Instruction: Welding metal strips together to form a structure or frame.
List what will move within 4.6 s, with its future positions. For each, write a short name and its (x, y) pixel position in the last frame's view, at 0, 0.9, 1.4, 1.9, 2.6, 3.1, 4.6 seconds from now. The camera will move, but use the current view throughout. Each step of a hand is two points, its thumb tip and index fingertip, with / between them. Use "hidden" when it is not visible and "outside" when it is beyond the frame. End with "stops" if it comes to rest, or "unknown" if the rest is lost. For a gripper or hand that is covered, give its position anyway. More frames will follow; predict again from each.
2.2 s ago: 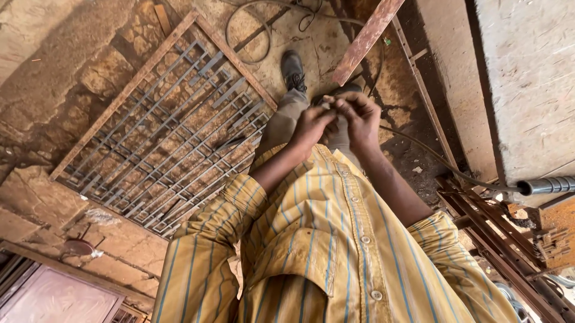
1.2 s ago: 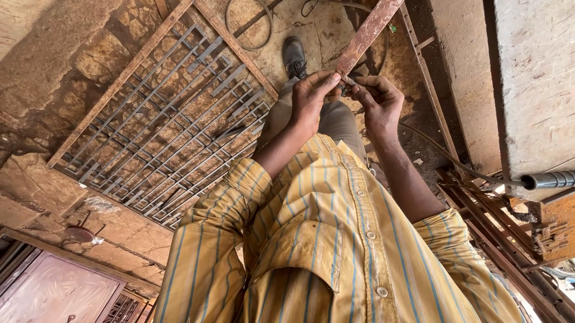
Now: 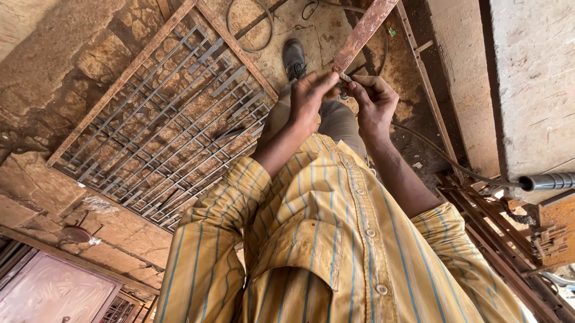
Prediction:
small metal pin: (345, 78) (348, 77) (342, 76) (340, 76) (339, 71) (342, 67) (336, 67)
blue and black welding electrode holder: (552, 181) (552, 181) (552, 181) (512, 218) (392, 207) (457, 208) (504, 48)
left hand: (334, 76)/(337, 75) (337, 75)/(340, 74) (332, 71)/(335, 68) (333, 73)/(334, 67) (332, 69)/(334, 62) (336, 65)/(339, 58) (331, 66)/(333, 59)
right hand: (352, 84)/(353, 79) (387, 96)/(402, 78) outside outside outside outside (537, 65)/outside

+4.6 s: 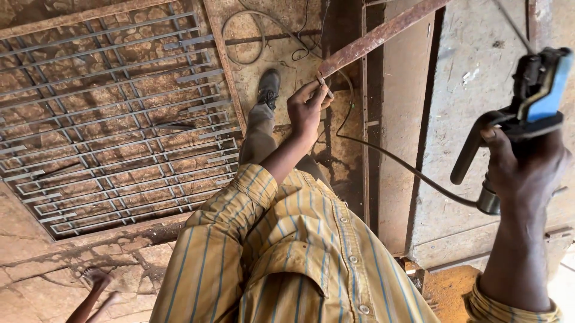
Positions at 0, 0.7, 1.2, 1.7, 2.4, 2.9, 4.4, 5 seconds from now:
small metal pin: (327, 90) (328, 90) (327, 90) (325, 85) (327, 88) (328, 90) (328, 90) (313, 62)
blue and black welding electrode holder: (526, 126) (538, 129) (498, 157) (395, 193) (384, 190) (398, 192) (408, 203) (466, 216)
left hand: (324, 87)/(325, 82) (325, 87)/(324, 81) (325, 87)/(328, 88) (326, 88)/(327, 84) (326, 90)/(325, 83) (328, 91)/(331, 89) (326, 89)/(327, 85) (320, 71)/(320, 92)
right hand: (488, 136)/(513, 131) (502, 133)/(517, 135) (464, 169)/(488, 156) (392, 216)/(418, 179) (380, 217)/(406, 174) (392, 218)/(412, 188) (389, 218)/(408, 191) (427, 214)/(439, 198)

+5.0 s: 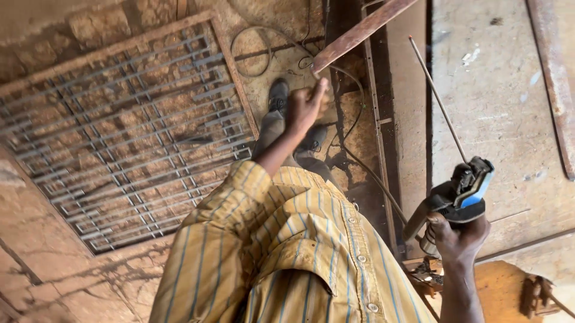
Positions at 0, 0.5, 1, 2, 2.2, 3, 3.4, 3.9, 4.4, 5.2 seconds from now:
small metal pin: (316, 75) hidden hidden (468, 137) (498, 32) outside outside outside outside hidden
rusty flat metal strip: (370, 25) (375, 14) (407, 40) (473, 44) outside outside outside outside outside outside
blue and black welding electrode holder: (458, 202) (440, 233) (364, 258) (381, 268) (408, 245) (409, 168) (409, 151) (424, 128) (421, 128) (426, 124)
left hand: (323, 83)/(325, 103) outside outside outside outside outside outside outside outside outside
right hand: (435, 215)/(451, 200) (424, 233)/(433, 224) (360, 256)/(360, 248) (394, 287)/(382, 247) (422, 250)/(407, 228) (392, 164)/(401, 162) (388, 145)/(399, 145) (399, 122)/(421, 121) (396, 123)/(413, 127) (399, 117)/(415, 124)

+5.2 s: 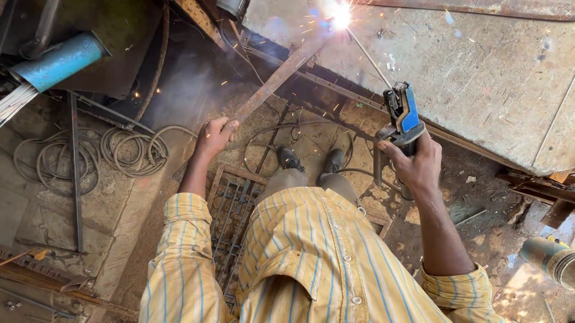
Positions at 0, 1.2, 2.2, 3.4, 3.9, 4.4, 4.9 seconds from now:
blue and black welding electrode holder: (404, 128) (403, 123) (402, 120) (401, 118) (401, 117) (401, 116) (406, 118)
left hand: (237, 123)/(232, 130) (237, 122)/(232, 129) (239, 122)/(234, 128) (238, 121)/(234, 127) (238, 121)/(236, 124) (238, 120)/(237, 122) (248, 130)/(230, 117)
right hand: (378, 145)/(400, 133) (379, 138)/(398, 127) (378, 135)/(396, 124) (379, 133)/(396, 124) (378, 132)/(396, 123) stops

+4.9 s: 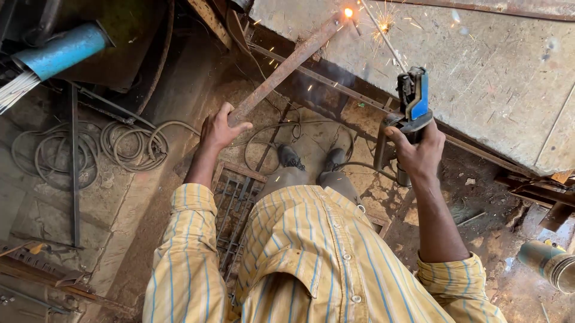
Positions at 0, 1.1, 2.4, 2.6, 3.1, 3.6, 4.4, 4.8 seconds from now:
rusty flat metal strip: (282, 71) (280, 68) (274, 74) (273, 75) stops
blue and black welding electrode holder: (411, 117) (393, 108) (391, 113) (392, 113) (392, 110) (392, 108) (392, 101) (392, 101)
left hand: (250, 125)/(232, 111) (238, 114)/(234, 130) (229, 118)/(225, 138) (230, 119)/(224, 137) (229, 118)/(225, 137) (228, 117)/(224, 137) (226, 114)/(225, 136) (226, 112)/(225, 134)
right hand: (386, 128)/(404, 118) (368, 126)/(391, 111) (368, 130)/(387, 116) (368, 131)/(388, 116) (370, 128)/(389, 114) (369, 128)/(389, 113) (369, 118)/(388, 111) (371, 116)/(387, 111)

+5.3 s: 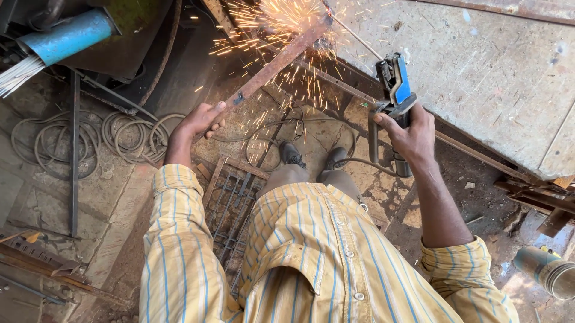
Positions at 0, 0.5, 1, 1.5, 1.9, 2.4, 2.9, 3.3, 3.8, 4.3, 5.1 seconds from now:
blue and black welding electrode holder: (397, 101) (399, 101) (410, 102) (398, 103) (399, 103) (397, 102) (399, 99) (399, 97) (400, 96) (399, 96) (494, 130)
right hand: (375, 117)/(392, 110) (376, 117)/(394, 111) (409, 98)/(401, 104) (375, 117)/(391, 106) (376, 116)/(391, 105) (376, 115)/(393, 109) (376, 114)/(393, 109) (375, 114)/(394, 108) (377, 110)/(394, 106) (377, 111)/(394, 106) (518, 116)/(495, 104)

